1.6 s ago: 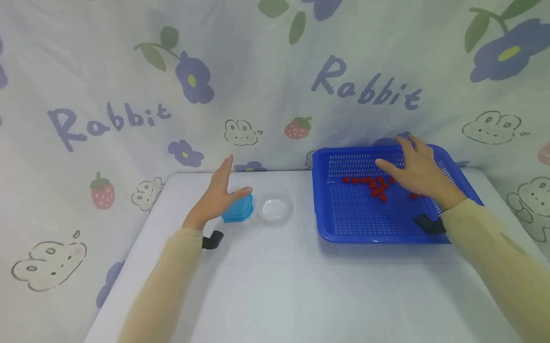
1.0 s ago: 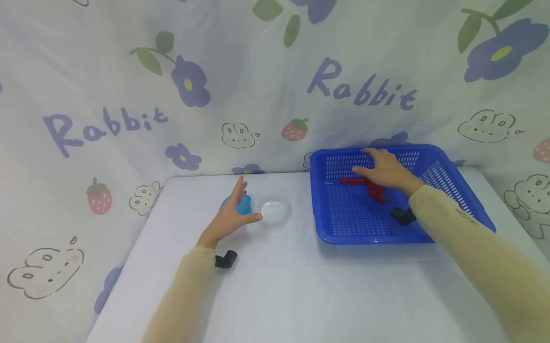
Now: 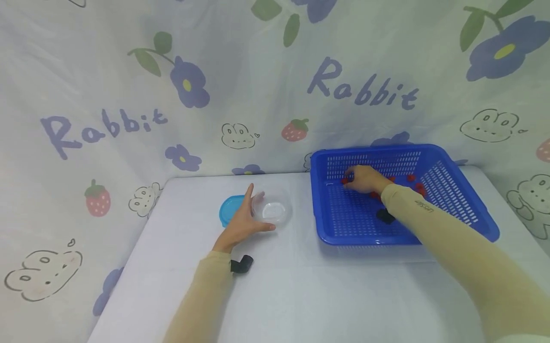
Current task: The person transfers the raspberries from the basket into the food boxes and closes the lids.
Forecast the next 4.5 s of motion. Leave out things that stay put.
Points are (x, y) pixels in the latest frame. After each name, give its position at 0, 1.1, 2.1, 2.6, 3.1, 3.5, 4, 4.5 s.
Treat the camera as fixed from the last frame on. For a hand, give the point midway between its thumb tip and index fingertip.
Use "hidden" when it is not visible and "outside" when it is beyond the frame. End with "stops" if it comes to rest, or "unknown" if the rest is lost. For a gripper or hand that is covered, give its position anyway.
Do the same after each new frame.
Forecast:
small red raspberry: (345, 181) (345, 181) (337, 165) (323, 164) (296, 175) (279, 184) (267, 196) (263, 203)
right hand: (337, 181) (341, 184) (329, 167) (314, 166) (287, 179) (271, 187) (259, 198) (254, 203)

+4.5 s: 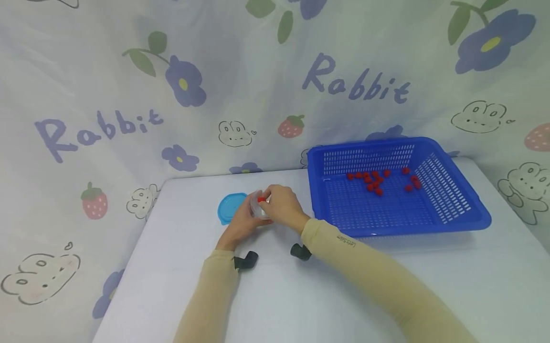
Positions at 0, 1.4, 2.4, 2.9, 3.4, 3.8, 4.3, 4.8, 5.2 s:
small red raspberry: (351, 176) (351, 176) (351, 176) (351, 176) (351, 176) (350, 176) (349, 175) (348, 171) (346, 164)
right hand: (252, 200) (274, 175) (318, 153) (328, 156) (338, 166) (343, 178) (345, 181) (344, 176) (339, 167)

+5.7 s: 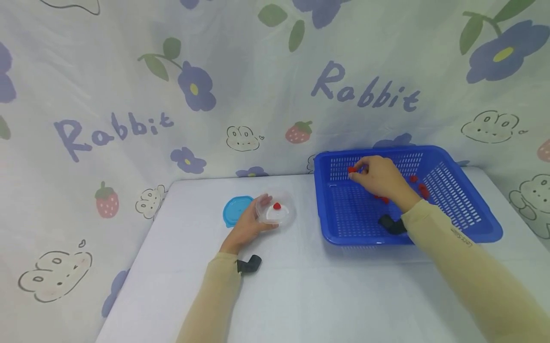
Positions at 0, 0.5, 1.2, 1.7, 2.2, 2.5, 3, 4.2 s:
small red raspberry: (352, 171) (343, 174) (316, 196) (291, 202) (274, 201) (274, 203) (277, 205) (270, 209)
right hand: (344, 173) (336, 180) (308, 201) (282, 206) (266, 204) (265, 205) (268, 206) (267, 192)

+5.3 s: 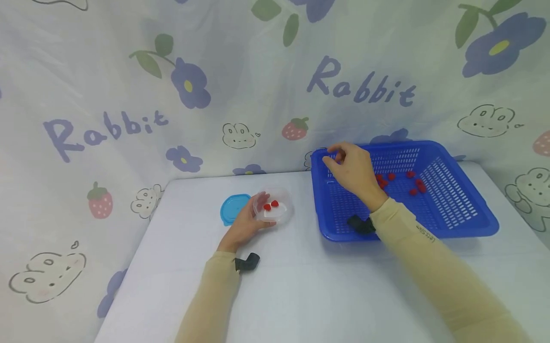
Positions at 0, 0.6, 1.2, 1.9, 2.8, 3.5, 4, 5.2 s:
small red raspberry: (362, 178) (362, 178) (362, 178) (361, 179) (359, 170) (351, 166) (340, 176) (291, 200)
right hand: (318, 154) (344, 156) (355, 173) (358, 183) (356, 173) (344, 168) (332, 181) (282, 205)

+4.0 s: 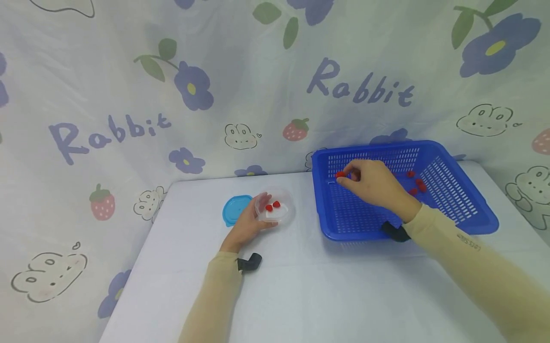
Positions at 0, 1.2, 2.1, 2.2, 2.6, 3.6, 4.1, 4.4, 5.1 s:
small red raspberry: (340, 175) (292, 199) (274, 200) (274, 201) (276, 204) hidden hidden (285, 210) (285, 210)
right hand: (332, 180) (283, 204) (265, 203) (265, 204) (268, 207) (262, 203) (269, 192) (283, 183) (321, 162)

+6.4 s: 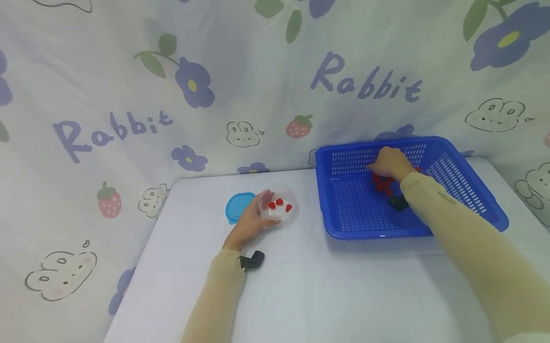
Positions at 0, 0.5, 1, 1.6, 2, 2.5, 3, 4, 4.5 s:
small red raspberry: hidden hidden (372, 176) (367, 173) (365, 167) (355, 169) (348, 177) (315, 203) (293, 207)
right hand: (367, 170) (367, 177) (368, 178) (364, 174) (359, 170) (349, 172) (339, 183) (307, 209) (284, 211)

